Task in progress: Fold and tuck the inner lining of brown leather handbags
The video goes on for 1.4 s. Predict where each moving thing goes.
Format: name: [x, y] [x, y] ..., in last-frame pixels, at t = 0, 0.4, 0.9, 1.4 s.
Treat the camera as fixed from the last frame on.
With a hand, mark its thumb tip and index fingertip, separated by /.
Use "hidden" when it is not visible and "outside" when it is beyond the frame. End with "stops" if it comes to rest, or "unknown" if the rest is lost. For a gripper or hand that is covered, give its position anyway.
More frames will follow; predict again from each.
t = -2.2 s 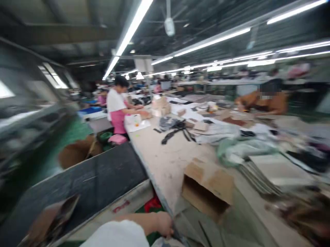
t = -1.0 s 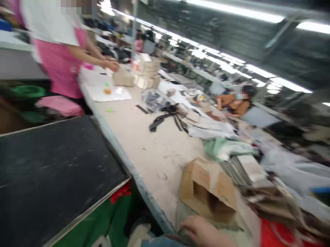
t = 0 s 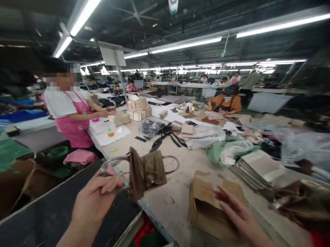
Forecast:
brown leather handbag: [146, 172] [274, 162] [263, 172] [250, 179]
left hand: [115, 171]/[116, 170] [202, 153]/[201, 151] [202, 161]/[202, 161] [197, 180]/[200, 166]
right hand: [221, 203]/[216, 187] outside/[296, 180] outside outside

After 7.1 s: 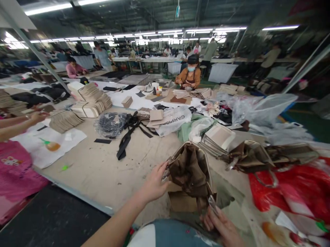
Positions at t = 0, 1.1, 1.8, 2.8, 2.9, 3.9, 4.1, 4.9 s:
left hand: [168, 182]/[169, 164] [177, 172]/[172, 159] [180, 169]/[180, 160] [178, 163]/[180, 158] [179, 163]/[180, 158] [176, 165]/[175, 154] [175, 166]/[174, 158] [175, 167]/[178, 162]

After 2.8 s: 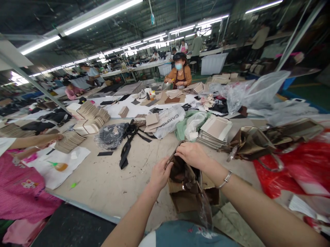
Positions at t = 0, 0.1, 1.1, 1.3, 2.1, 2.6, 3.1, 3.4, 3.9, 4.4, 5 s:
left hand: [171, 163]/[173, 158] [171, 163]/[173, 158] [171, 165]/[168, 155] [169, 167]/[165, 158] [168, 168]/[170, 162] [170, 167]/[172, 162] [171, 167]/[173, 161] [171, 166]/[174, 162] [171, 166]/[175, 166] [171, 165]/[173, 164] [172, 162]/[170, 155]
right hand: [177, 153]/[180, 154] [177, 152]/[180, 154] [179, 160]/[172, 158] [178, 159]/[172, 159] [182, 161]/[173, 160] [181, 163]/[174, 161] [182, 163]/[178, 163] [183, 163]/[178, 164] [182, 165]/[178, 163] [177, 160]/[178, 161] [177, 154]/[177, 156]

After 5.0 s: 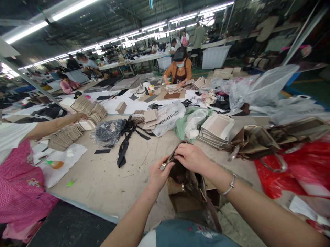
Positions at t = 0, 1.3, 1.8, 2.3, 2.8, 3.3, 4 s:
left hand: [172, 164]/[169, 156] [169, 160]/[171, 158] [170, 160]/[172, 158] [169, 163]/[169, 158] [177, 154]/[176, 157] [175, 153]/[174, 158] [178, 147]/[178, 151]
right hand: [176, 156]/[177, 158] [180, 151]/[182, 152] [180, 148]/[180, 148] [180, 149]/[181, 149] [182, 149]/[181, 148] [184, 146]/[184, 145] [188, 145]/[184, 138]

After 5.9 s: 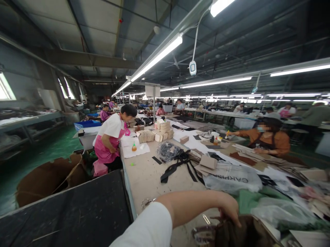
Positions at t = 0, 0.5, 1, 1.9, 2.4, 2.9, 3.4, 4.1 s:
brown leather handbag: [242, 232] outside outside outside outside outside outside outside
left hand: [241, 230]/[232, 223] [233, 244]/[220, 240] outside outside outside outside outside outside

